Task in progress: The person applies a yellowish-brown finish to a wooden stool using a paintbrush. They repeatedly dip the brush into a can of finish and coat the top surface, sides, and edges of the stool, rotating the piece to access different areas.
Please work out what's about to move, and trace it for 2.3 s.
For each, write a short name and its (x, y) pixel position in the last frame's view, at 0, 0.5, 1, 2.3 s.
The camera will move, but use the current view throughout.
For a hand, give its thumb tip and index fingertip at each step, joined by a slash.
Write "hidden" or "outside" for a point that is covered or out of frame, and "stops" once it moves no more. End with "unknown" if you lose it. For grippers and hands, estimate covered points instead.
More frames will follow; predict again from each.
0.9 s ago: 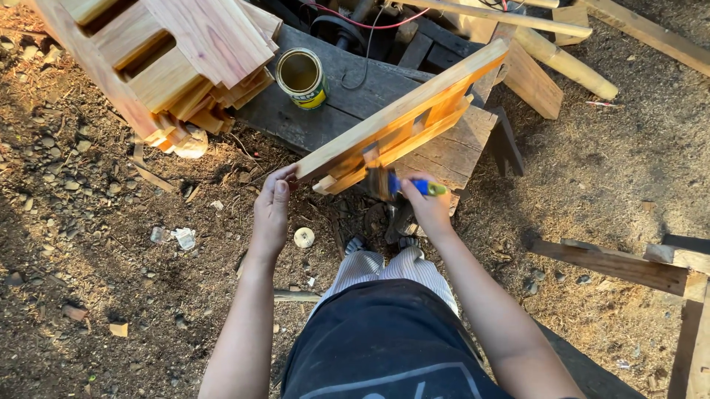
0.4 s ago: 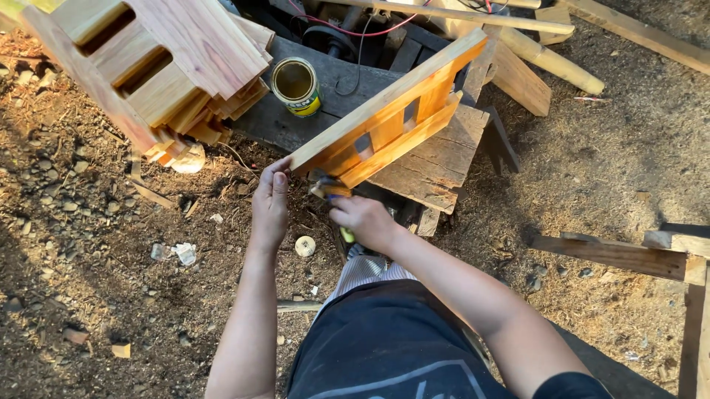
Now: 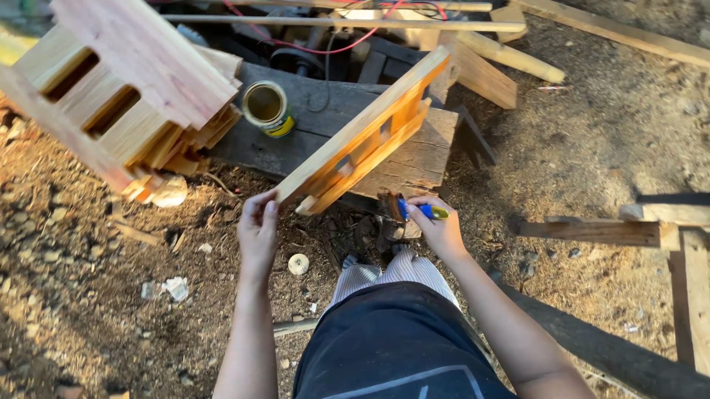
slatted wooden stool panel: (366, 135) (372, 153) (399, 174) (390, 188)
blue-handled paintbrush: (413, 209) (497, 214) (543, 202) (482, 150)
left hand: (274, 201)/(274, 191) (286, 225)/(273, 218) (331, 256)/(328, 253) (323, 277)/(316, 280)
right hand: (409, 209)/(410, 204) (493, 213)/(492, 211) (545, 197)/(540, 198) (477, 140)/(460, 131)

